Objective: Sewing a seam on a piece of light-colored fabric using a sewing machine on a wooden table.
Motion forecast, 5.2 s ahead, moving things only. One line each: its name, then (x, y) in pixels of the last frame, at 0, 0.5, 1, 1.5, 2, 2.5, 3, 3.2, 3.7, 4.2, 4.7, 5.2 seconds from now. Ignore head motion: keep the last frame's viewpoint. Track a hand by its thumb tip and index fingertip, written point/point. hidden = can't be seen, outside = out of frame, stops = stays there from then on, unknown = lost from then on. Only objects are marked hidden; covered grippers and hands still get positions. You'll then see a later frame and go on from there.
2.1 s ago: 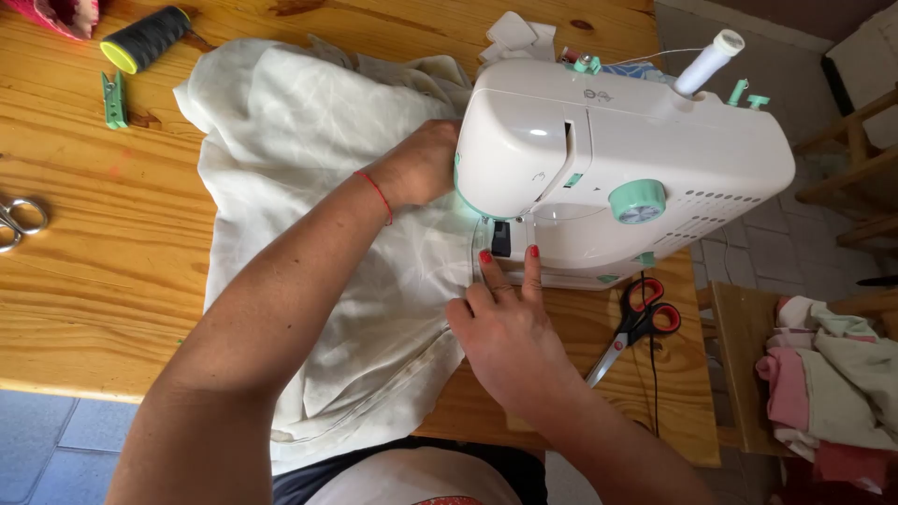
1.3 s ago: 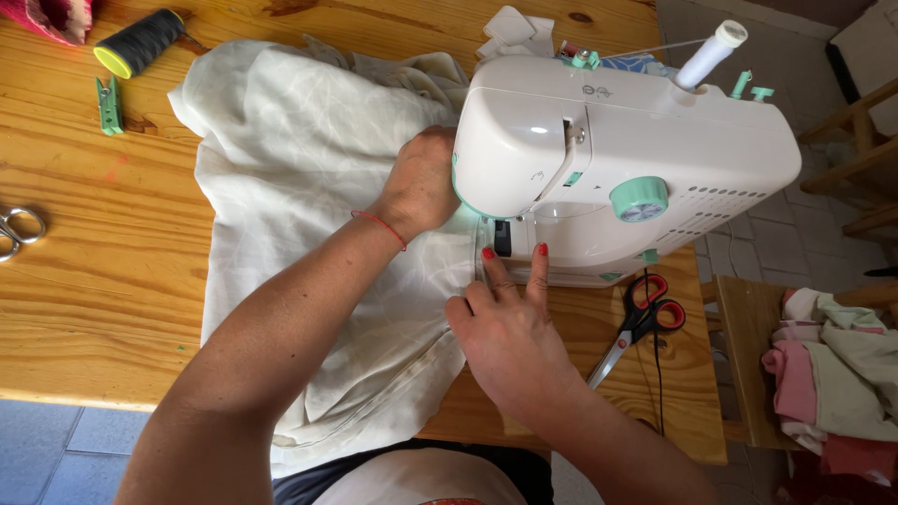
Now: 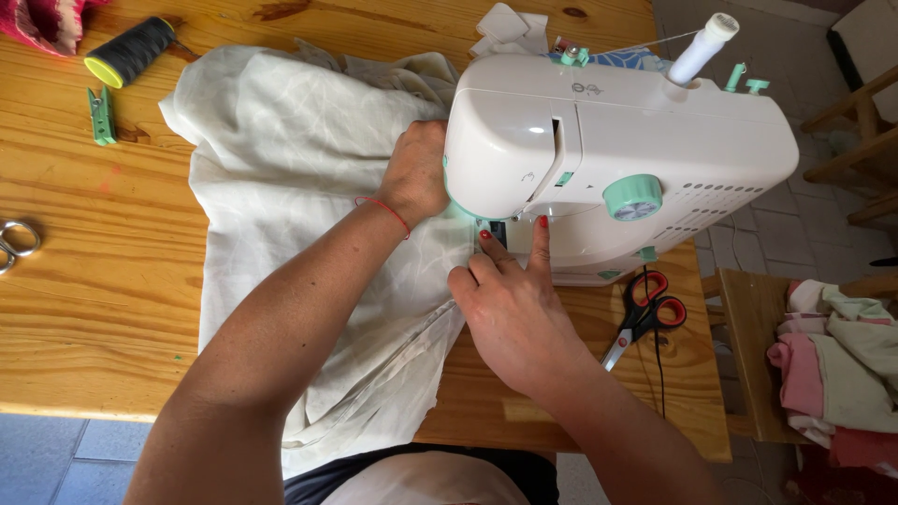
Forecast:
left hand: (445, 167)/(444, 169) (441, 165)/(444, 162) (459, 145)/(464, 148) (456, 134)/(478, 117) (420, 283)/(430, 276) (427, 321)/(436, 316) (390, 388)/(410, 390) (445, 399)/(414, 402) (417, 402)/(412, 415) (417, 400)/(404, 422) (401, 376)/(416, 377) (435, 358)/(430, 350)
right hand: (506, 295)/(474, 297) (499, 289)/(478, 297) (479, 280)/(477, 286) (489, 272)/(480, 275) (475, 272)/(480, 281) (467, 275)/(473, 279) (473, 270)/(471, 276) (473, 268)/(473, 280) (474, 275)/(467, 283) (468, 291)/(458, 317) (462, 296)/(456, 319) (448, 322)/(450, 324)

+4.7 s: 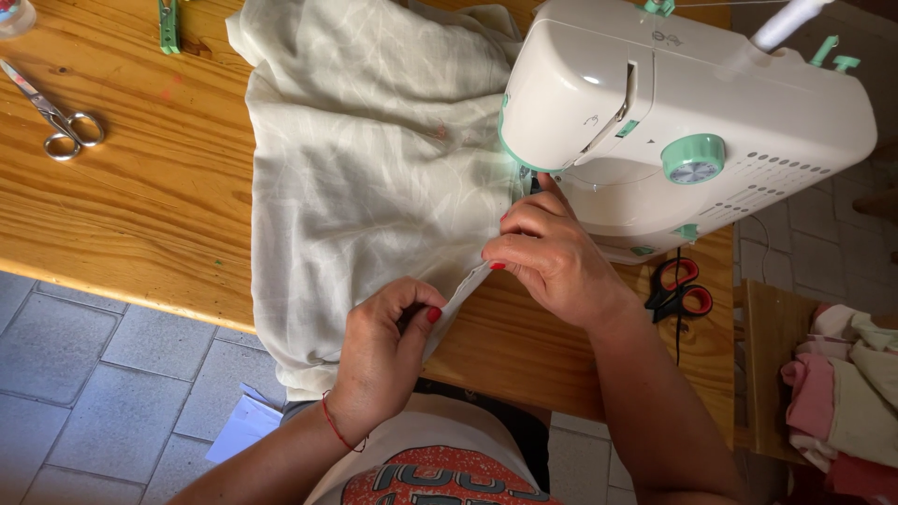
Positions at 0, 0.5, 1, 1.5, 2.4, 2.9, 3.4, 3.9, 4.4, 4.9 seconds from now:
left hand: (428, 311)/(443, 314) (463, 300)/(459, 292) (462, 271)/(468, 275) (464, 268)/(467, 272) (472, 278)/(470, 271) (478, 278)/(474, 271) (477, 286)/(470, 293) (325, 223)/(259, 162) (232, 135)/(222, 127) (500, 231)/(511, 212)
right hand: (500, 243)/(491, 263) (484, 263)/(484, 268) (482, 260)/(482, 264) (489, 256)/(493, 262) (485, 254)/(483, 270) (483, 256)/(482, 268) (484, 271)/(475, 277) (497, 285)/(484, 292) (502, 271)/(496, 287) (498, 283)/(489, 287)

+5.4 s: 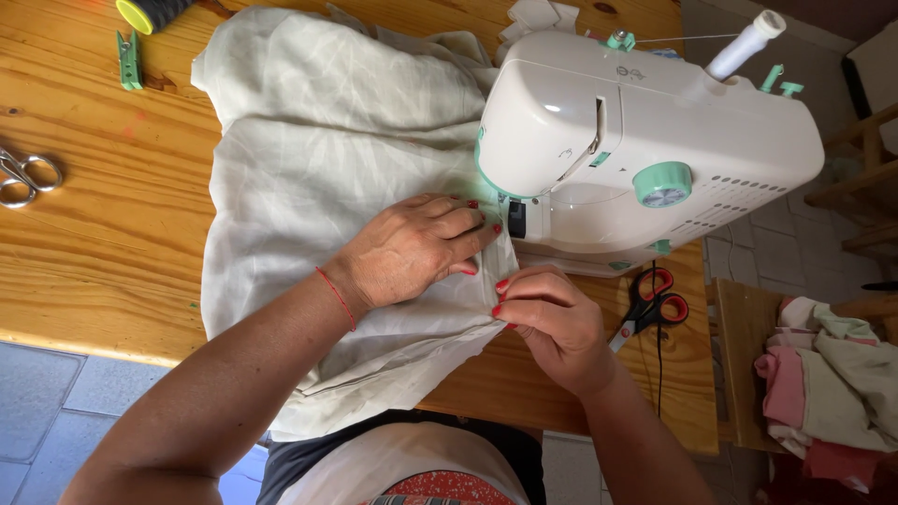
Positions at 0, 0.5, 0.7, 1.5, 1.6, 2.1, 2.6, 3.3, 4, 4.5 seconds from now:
left hand: (481, 274)/(490, 234) (479, 284)/(495, 233) (478, 287)/(495, 235) (508, 239)/(489, 244) (508, 237)/(491, 243) (507, 239)/(486, 246) (509, 238)/(492, 247) (512, 234)/(490, 243) (505, 242)/(481, 235) (492, 267)/(483, 257)
right hand: (507, 314)/(496, 317) (497, 309)/(487, 315) (497, 308)/(485, 314) (494, 312)/(484, 320) (493, 312)/(483, 319) (493, 315)/(481, 320) (492, 315)/(482, 320) (490, 313)/(479, 320) (481, 311)/(473, 315) (466, 317)/(463, 319)

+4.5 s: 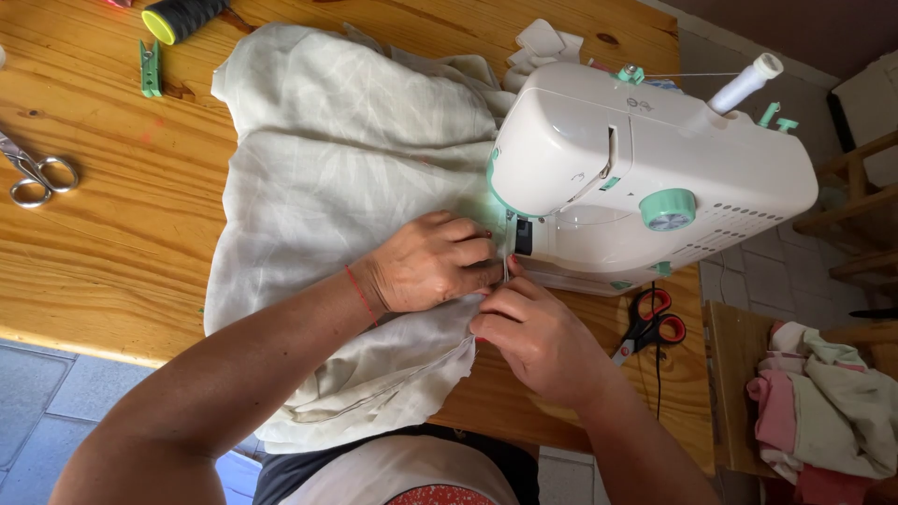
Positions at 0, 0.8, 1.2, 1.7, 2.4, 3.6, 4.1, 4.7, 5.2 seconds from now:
left hand: (502, 282)/(492, 272) (492, 257)/(482, 250) (508, 156)/(508, 168) (501, 172)/(508, 164) (479, 172)/(480, 173) (486, 161)/(494, 164) (491, 153)/(501, 150) (497, 140)/(510, 127) (503, 130)/(519, 109)
right hand: (477, 330)/(473, 332) (475, 323)/(480, 332) (474, 325)/(479, 329) (499, 323)/(482, 332) (498, 321)/(483, 327) (496, 298)/(495, 302) (504, 290)/(495, 294) (505, 287)/(492, 286) (500, 283)/(491, 282)

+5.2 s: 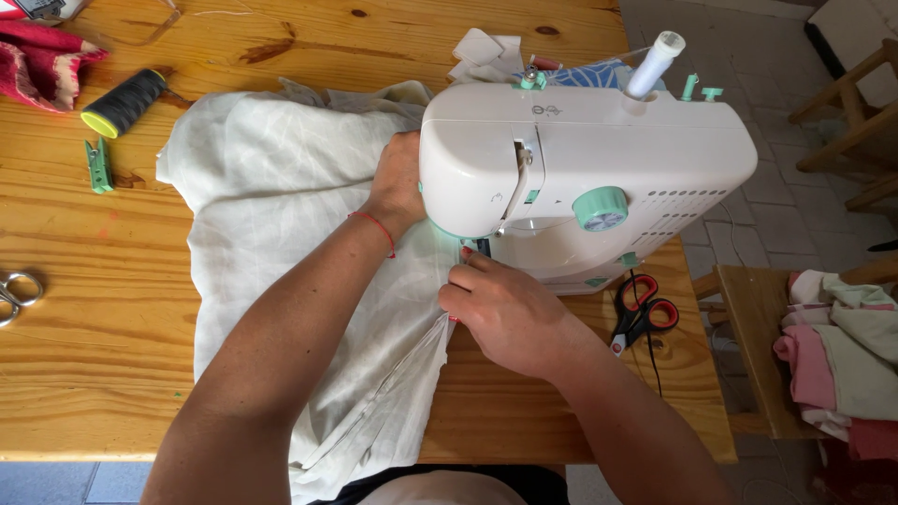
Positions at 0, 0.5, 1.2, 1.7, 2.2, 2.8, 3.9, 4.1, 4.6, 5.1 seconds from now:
light-colored patterned fabric: (319, 269) (320, 267) (327, 278) (302, 263) (316, 263) (317, 273) stops
left hand: (437, 153)/(448, 130) (439, 146)/(450, 113) (264, 310)/(211, 303) unknown

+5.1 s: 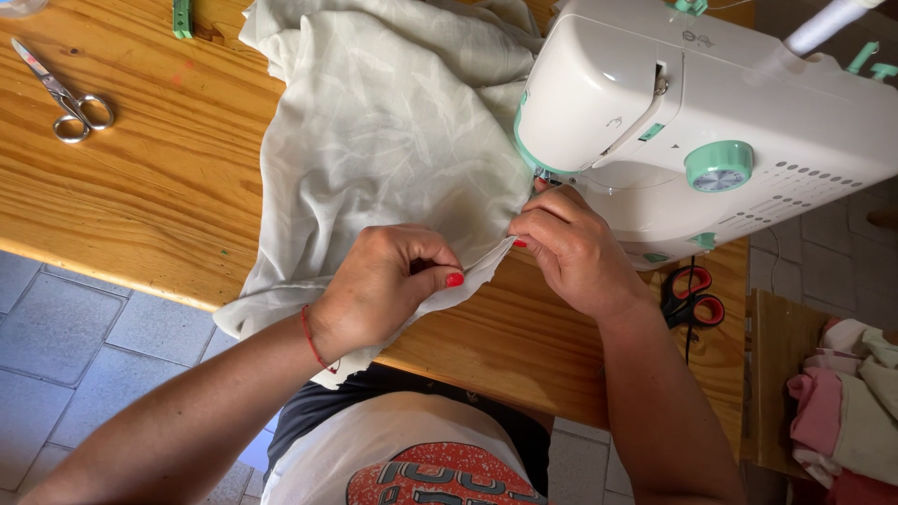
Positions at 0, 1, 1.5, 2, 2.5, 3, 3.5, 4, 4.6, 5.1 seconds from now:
light-colored patterned fabric: (391, 163) (390, 161) (390, 164) (393, 173) (395, 180) (394, 181) (394, 181) (394, 180) (394, 179) (402, 176)
left hand: (455, 273)/(458, 274) (450, 265)/(452, 267) (442, 278)/(451, 278) (449, 305)/(465, 298) (443, 327)/(462, 321) (447, 337)/(461, 322) (453, 344)/(463, 323) (451, 351)/(462, 340) (451, 343)/(468, 330) (292, 158)/(278, 136)
right hand: (516, 233)/(508, 232) (500, 237)/(495, 235) (505, 273)/(527, 263) (450, 307)/(454, 323) (437, 349)/(459, 370) (440, 354)/(458, 375) (436, 358)/(452, 375) (469, 378)/(463, 383) (480, 299)/(484, 305) (496, 296)/(492, 301)

